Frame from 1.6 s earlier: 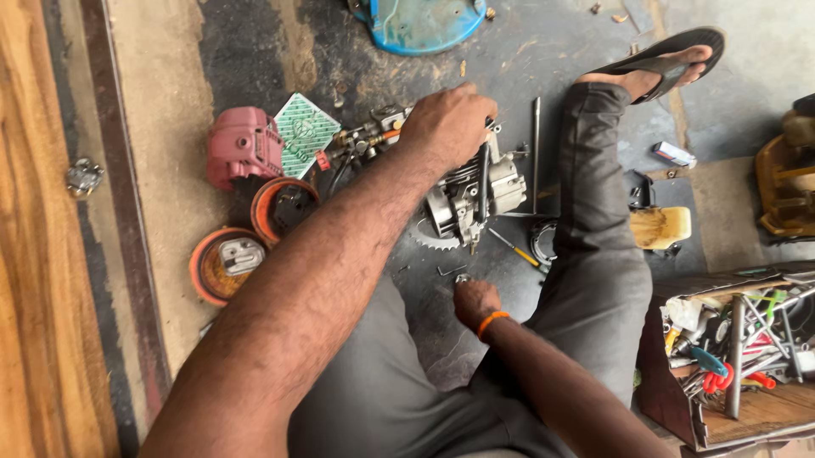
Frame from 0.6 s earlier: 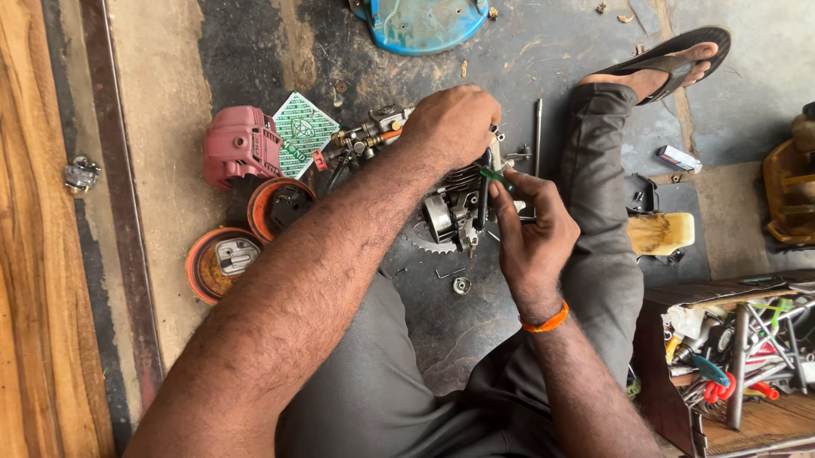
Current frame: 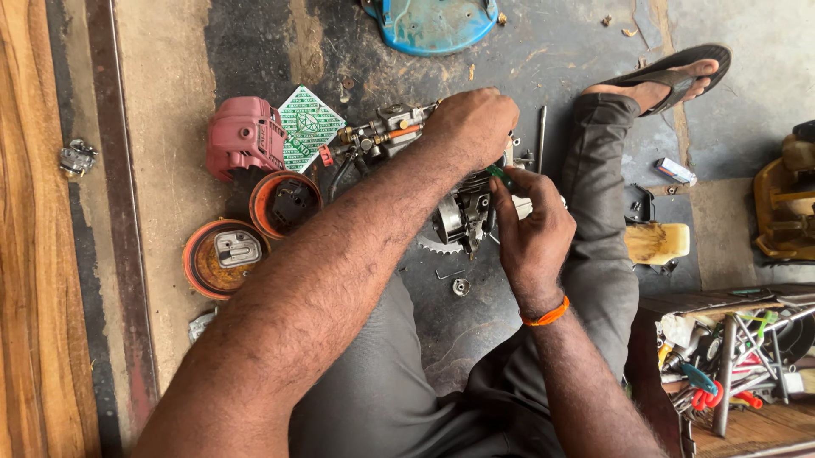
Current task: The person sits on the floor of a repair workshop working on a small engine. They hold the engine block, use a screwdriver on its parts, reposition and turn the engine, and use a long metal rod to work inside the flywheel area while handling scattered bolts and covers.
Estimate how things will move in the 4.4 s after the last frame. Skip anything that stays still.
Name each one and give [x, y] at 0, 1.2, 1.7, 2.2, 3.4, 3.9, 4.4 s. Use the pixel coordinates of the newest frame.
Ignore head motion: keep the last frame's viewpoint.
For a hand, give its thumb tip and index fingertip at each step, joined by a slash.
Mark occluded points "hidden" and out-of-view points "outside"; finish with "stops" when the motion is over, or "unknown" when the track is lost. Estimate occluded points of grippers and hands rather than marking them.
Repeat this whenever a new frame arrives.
small metal engine block with flywheel: [469, 204] [477, 212] [483, 211] [474, 197] [442, 197] [449, 200] [470, 198]
short green-handled screwdriver: [502, 176] [515, 183] [521, 182] [541, 217] [471, 176] [482, 170] [543, 191]
left hand: [498, 141]/[498, 132] [508, 145]/[508, 132] [511, 147]/[510, 136] [486, 131]/[498, 124] [472, 141]/[484, 126] [481, 138]/[491, 126] [486, 144]/[495, 128]
right hand: [495, 183]/[510, 173] [496, 175]/[511, 171] [507, 176]/[521, 173] [526, 215]/[535, 209] [461, 180]/[472, 168] [468, 173]/[483, 164] [526, 186]/[537, 183]

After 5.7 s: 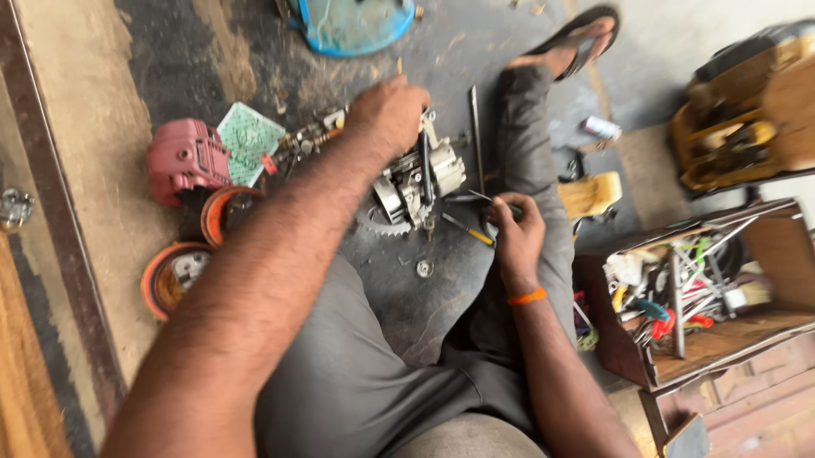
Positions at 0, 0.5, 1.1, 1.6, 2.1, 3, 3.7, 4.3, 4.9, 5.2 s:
small metal engine block with flywheel: [418, 176] [442, 164] [428, 172] [420, 183] [425, 185] [410, 174] [409, 173] [414, 174] [423, 183] [419, 179]
short green-handled screwdriver: [499, 204] hidden hidden [505, 137] [494, 116] [497, 145] [474, 162] [473, 152] stops
left hand: [405, 129]/[422, 112] [438, 99]/[439, 93] [413, 110]/[411, 104] [398, 143]/[410, 127] [396, 144]/[408, 114] [381, 134]/[388, 114] [365, 139]/[366, 114] [375, 139]/[371, 126] [402, 137]/[413, 120] [389, 132]/[408, 113]

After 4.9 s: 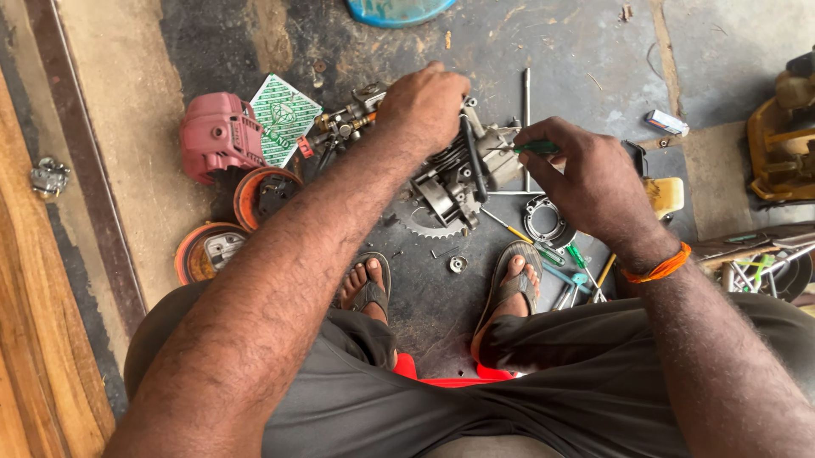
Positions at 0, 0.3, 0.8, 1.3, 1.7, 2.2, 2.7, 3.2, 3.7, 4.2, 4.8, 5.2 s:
small metal engine block with flywheel: [461, 172] [458, 167] [452, 173] [453, 174] [453, 177] [454, 178] [465, 165] [478, 161] [482, 153] [488, 150] [462, 186] [472, 169]
short green-handled screwdriver: [530, 148] [528, 149] [514, 154] [493, 155] [490, 154] [488, 151] [477, 231] [470, 272] [451, 277] stops
left hand: [444, 121]/[456, 102] [430, 115]/[452, 94] [436, 125]/[454, 101] [443, 121]/[459, 99] [449, 116]/[470, 97] [454, 110]/[470, 97] [446, 120]/[462, 91] [460, 117]/[463, 97] [460, 115]/[455, 88] [476, 64]/[464, 66] [437, 112]/[425, 119] [439, 117]/[426, 120]
right hand: [525, 160]/[523, 142] [519, 161]/[519, 146] [503, 166]/[501, 146] [486, 171]/[480, 149] [485, 165]/[479, 144] [482, 161]/[481, 143] [522, 229]/[530, 228] [471, 277]/[474, 267] [473, 202]/[530, 118] [505, 169]/[536, 90] [495, 168]/[489, 156] [503, 144]/[488, 146]

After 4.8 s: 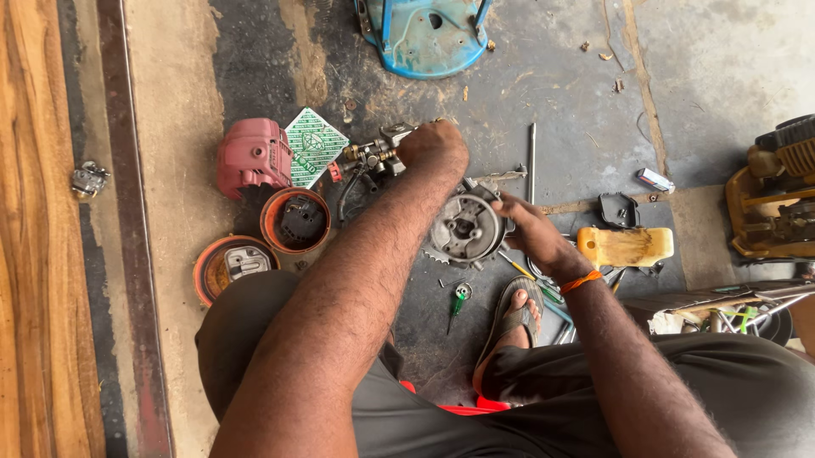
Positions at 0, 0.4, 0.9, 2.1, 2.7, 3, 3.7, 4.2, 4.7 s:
small metal engine block with flywheel: [466, 223] [477, 207] [462, 195] [386, 176] [422, 200] [446, 211] [396, 208] [384, 195] [463, 201]
long steel T-handle socket wrench: hidden hidden hidden [590, 441] [590, 441] [590, 441] [590, 441] [569, 428] [637, 383]
left hand: [447, 154]/[436, 159] [448, 158]/[437, 160] [491, 234]/[458, 154] [404, 199]/[371, 138] [445, 221]/[406, 156] [471, 233]/[431, 170] [421, 231]/[388, 173] [401, 219]/[371, 158] [500, 226]/[427, 160]
right hand: [500, 207]/[493, 198] [508, 186]/[493, 188] [479, 188]/[471, 182] [515, 343]/[518, 346] [509, 327]/[520, 329] [510, 253]/[514, 253] [505, 354]/[510, 352] [509, 374]/[520, 377] [532, 346]/[545, 338]

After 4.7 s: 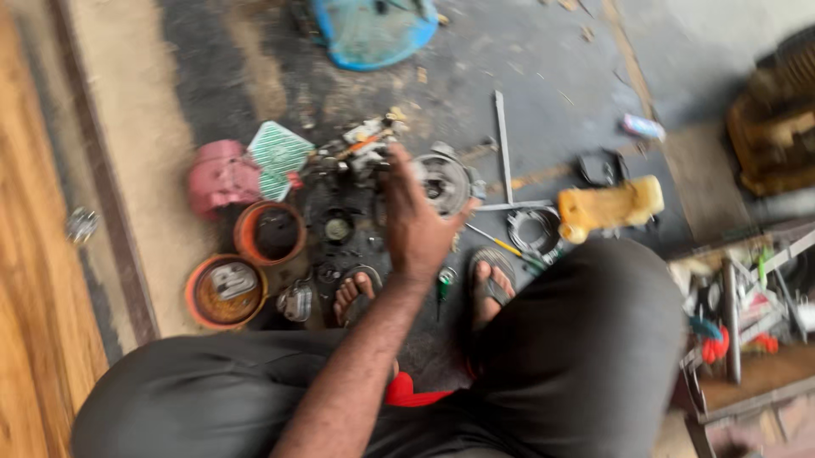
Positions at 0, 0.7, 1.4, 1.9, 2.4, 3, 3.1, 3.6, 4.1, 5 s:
small metal engine block with flywheel: [436, 184] [433, 184] [447, 186] [438, 190] [416, 189] [433, 189] [434, 191] [438, 187] [433, 190] [449, 186]
long steel T-handle socket wrench: [636, 347] outside [571, 47] [510, 31] [450, 65] [528, 47] [537, 48] [586, 22] [578, 42] [603, 103]
left hand: [480, 204]/[390, 150] [467, 203]/[409, 155] [483, 202]/[424, 158] [464, 208]/[417, 158] [449, 211]/[399, 161] [452, 209]/[415, 161] [454, 210]/[415, 162] [451, 204]/[414, 157] [457, 209]/[407, 158] [350, 212]/[353, 233]
right hand: [547, 320]/[562, 310] outside outside/[596, 89] [518, 30]/[499, 71] [446, 39]/[483, 10] [541, 11]/[541, 18] outside/[537, 24] outside [584, 12]/outside [809, 12]/[729, 29]

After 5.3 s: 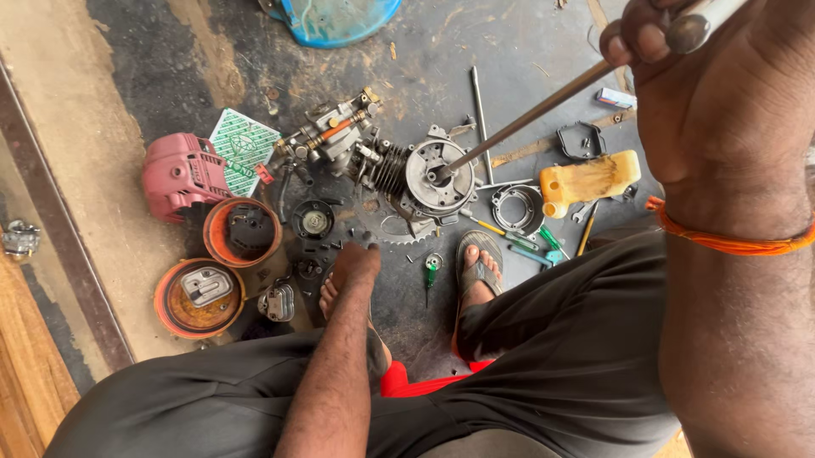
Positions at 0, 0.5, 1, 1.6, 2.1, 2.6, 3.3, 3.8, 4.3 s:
small metal engine block with flywheel: [429, 176] [429, 176] [429, 176] [429, 176] [385, 154] [347, 159] [408, 173] [424, 169] [424, 169]
long steel T-handle socket wrench: [586, 79] [593, 79] [618, 63] [605, 83] hidden hidden hidden [697, 164] [507, 93]
teal-handled T key: [549, 257] [549, 257] [549, 257] [549, 257] [549, 257] [549, 257] [594, 167] [633, 91] hidden
left hand: [372, 239]/[360, 252] [315, 176]/[327, 185] [326, 108]/[315, 109] [519, 211]/[500, 210] [384, 151]/[326, 123] [347, 164]/[301, 110] [389, 147]/[369, 120] [402, 83]/[390, 80] [470, 65]/[467, 49]
right hand: outside/[697, 14] outside/[698, 20] outside/[680, 18] [744, 0]/[707, 28] unknown

